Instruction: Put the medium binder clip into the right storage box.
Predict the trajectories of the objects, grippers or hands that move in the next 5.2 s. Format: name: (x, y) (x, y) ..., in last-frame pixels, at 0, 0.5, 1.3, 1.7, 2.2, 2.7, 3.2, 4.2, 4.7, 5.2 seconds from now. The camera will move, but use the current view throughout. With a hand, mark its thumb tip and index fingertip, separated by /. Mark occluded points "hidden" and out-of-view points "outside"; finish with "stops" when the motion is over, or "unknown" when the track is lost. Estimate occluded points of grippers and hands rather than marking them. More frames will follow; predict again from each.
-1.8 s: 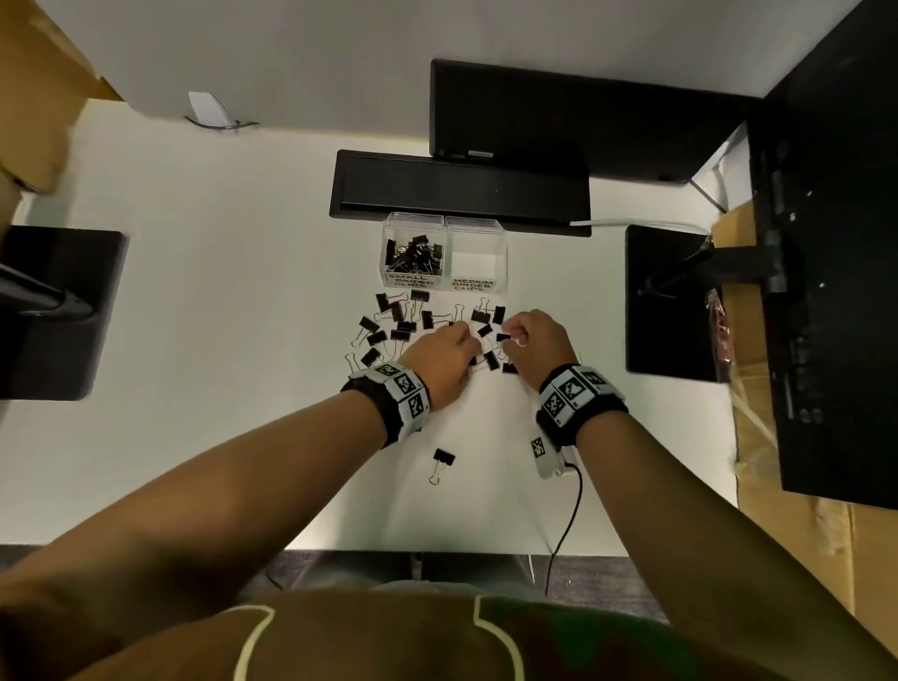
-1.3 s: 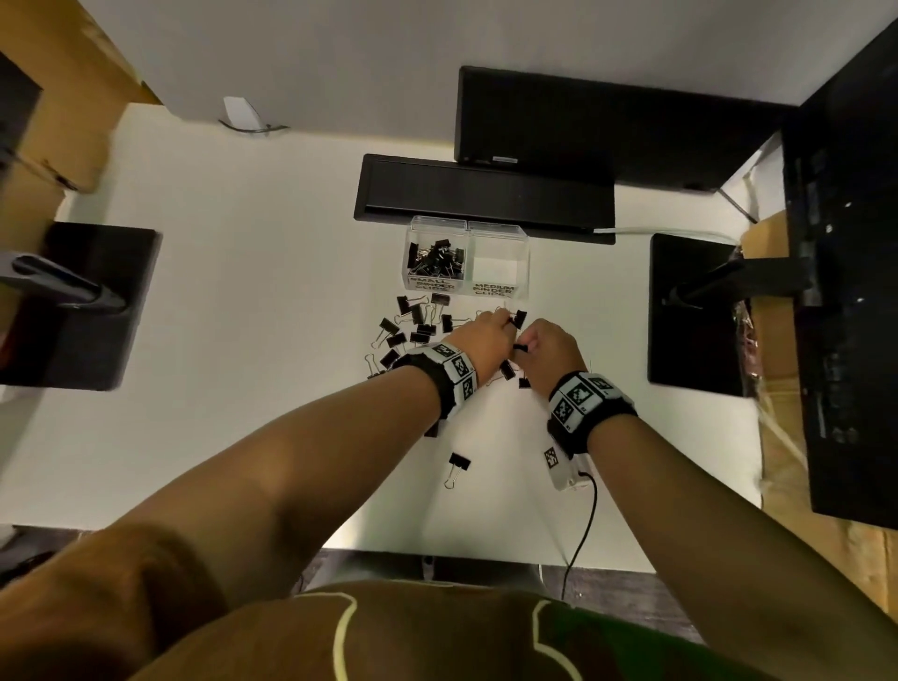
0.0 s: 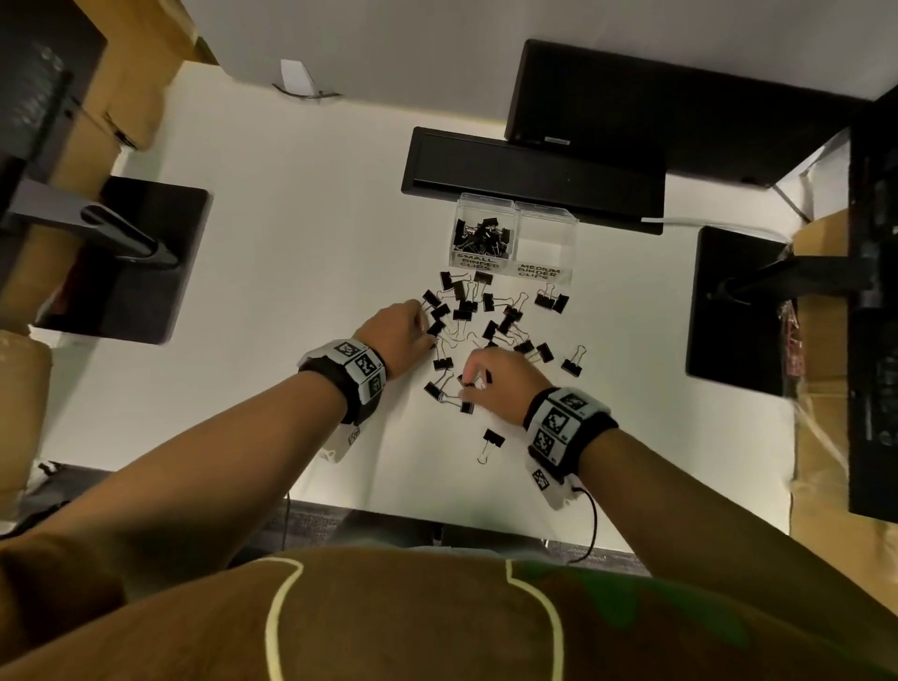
small black binder clip: (492, 440) (492, 434) (513, 240) hidden hidden hidden hidden hidden hidden hidden
left hand: (431, 334)/(421, 330) (453, 376)/(437, 366) (471, 232)/(485, 224) (432, 244)/(446, 238) (450, 358)/(461, 347) (459, 374)/(456, 349) (473, 386)/(457, 372) (471, 351)/(460, 354) (551, 240)/(543, 240) (545, 303)/(554, 291)
right hand: (462, 387)/(468, 379) (488, 439)/(500, 422) (530, 240)/(509, 231) (508, 225)/(483, 205) (494, 339)/(486, 326) (491, 339)/(491, 321) (501, 361)/(486, 349) (548, 236)/(538, 226) (582, 315)/(569, 308) (571, 365)/(568, 355)

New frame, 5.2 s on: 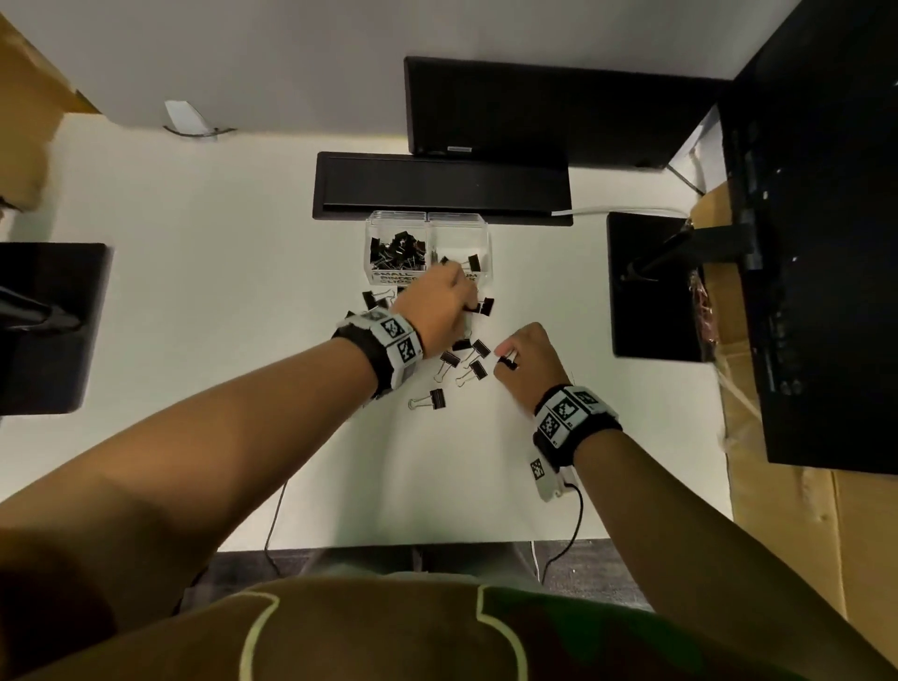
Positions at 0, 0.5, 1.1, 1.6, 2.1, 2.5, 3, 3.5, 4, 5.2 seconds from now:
black binder clip: (508, 362) (483, 348) (500, 342) (477, 239) hidden hidden hidden hidden hidden hidden
black binder clip: (477, 369) (477, 369) (477, 369) (477, 369) (477, 369) (477, 369) (476, 364) (475, 369) (482, 331) (472, 310)
left hand: (464, 309)/(472, 296) (442, 368)/(445, 356) (447, 350)/(451, 338) (443, 351)/(446, 330) (465, 251)/(469, 236) (461, 264)/(474, 249) (454, 410)/(445, 383) (430, 345)/(431, 321) (427, 327)/(428, 312) (467, 245)/(461, 238)
right hand: (503, 364)/(499, 355) (479, 356)/(475, 337) (491, 350)/(489, 342) (470, 244)/(466, 231) (484, 316)/(491, 297) (491, 327)/(494, 312) (474, 370)/(476, 347) (471, 378)/(476, 365) (475, 344)/(477, 335) (471, 322)/(471, 304)

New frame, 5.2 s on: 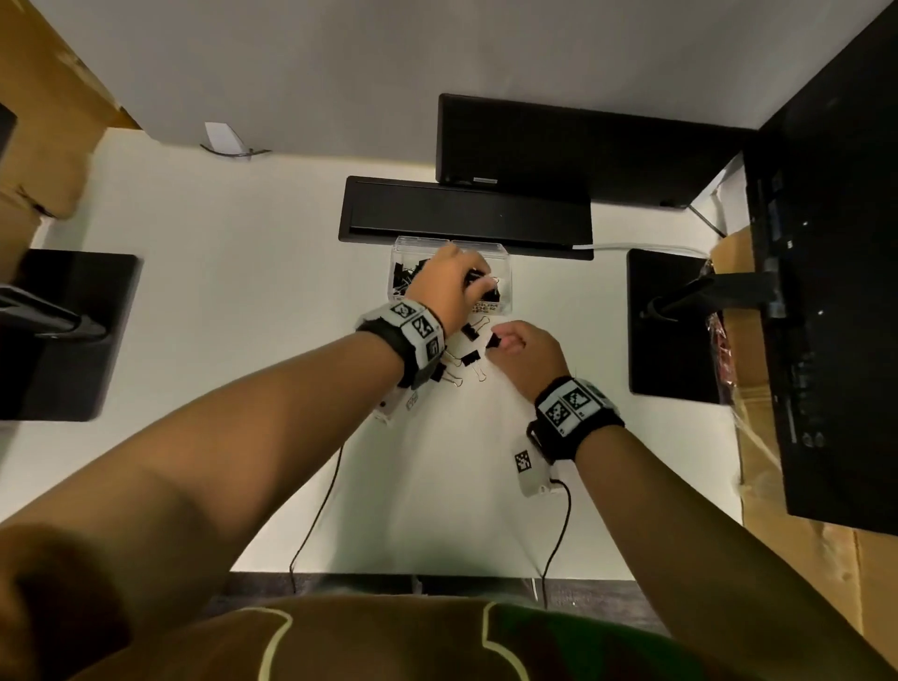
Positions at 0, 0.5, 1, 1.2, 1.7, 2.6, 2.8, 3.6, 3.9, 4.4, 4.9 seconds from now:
black binder clip: (492, 341) (485, 266) hidden hidden hidden hidden hidden hidden hidden hidden hidden
left hand: (491, 277)/(485, 270) (459, 303)/(467, 297) (428, 377)/(436, 366) (427, 381)/(437, 368) (427, 371)/(445, 334) (446, 344)/(456, 331) (457, 297)/(457, 286) (444, 285)/(461, 267) (376, 315)/(387, 301) (384, 377)/(382, 357) (387, 372)/(386, 367)
right hand: (489, 351)/(490, 334) (491, 273)/(490, 247) (466, 366)/(470, 353) (476, 363)/(473, 346) (478, 359)/(469, 339) (485, 273)/(487, 263) (482, 284)/(476, 281) (424, 380)/(409, 366) (409, 372)/(397, 354) (443, 374)/(438, 361) (485, 263)/(473, 264)

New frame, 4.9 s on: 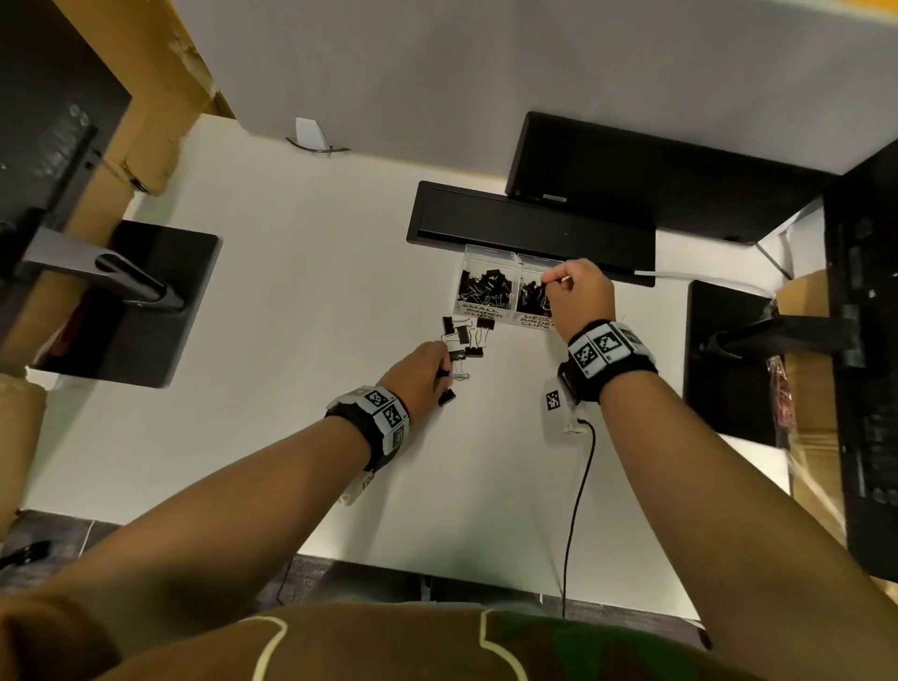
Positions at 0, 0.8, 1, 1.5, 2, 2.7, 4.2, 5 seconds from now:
black binder clip: (485, 323) (485, 323) (485, 323) (485, 323) (485, 323) (516, 365) hidden hidden
black binder clip: (448, 324) (448, 324) (448, 324) hidden hidden hidden (448, 323) (448, 351)
black binder clip: (463, 334) (463, 334) (463, 334) (463, 334) (463, 334) (463, 334) (463, 334) (494, 377)
left hand: (445, 375)/(445, 370) (435, 359)/(438, 345) (436, 359)/(436, 347) (473, 322)/(478, 308) (539, 282)/(543, 270) (464, 353)/(474, 352) (445, 322)/(444, 309) (453, 352)/(450, 349)
right hand: (557, 280)/(544, 279) (490, 375)/(485, 371) (508, 360)/(507, 350) (562, 295)/(552, 290) (507, 370)/(496, 347) (513, 374)/(516, 359) (482, 371)/(477, 361) (489, 384)/(498, 374)

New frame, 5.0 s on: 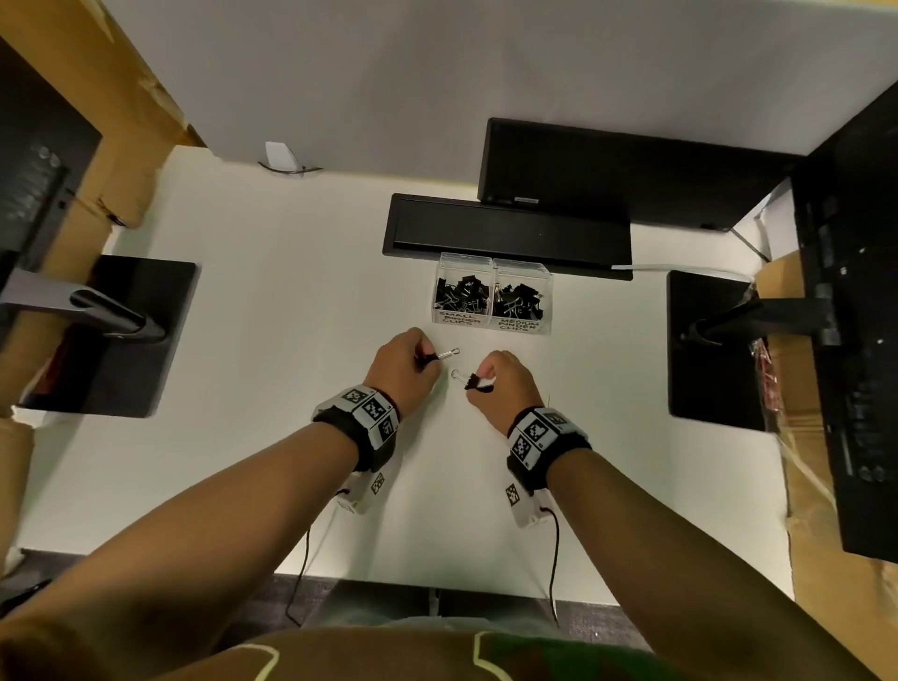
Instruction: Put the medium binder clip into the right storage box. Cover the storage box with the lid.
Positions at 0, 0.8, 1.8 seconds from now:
black binder clip: (428, 359) (519, 304) hidden
black binder clip: (474, 382) (558, 311) hidden
left hand: (432, 361)/(428, 358) (520, 307)/(532, 299) (441, 268)/(440, 264)
right hand: (472, 390)/(479, 378) (560, 324)/(568, 324) (532, 288)/(510, 282)

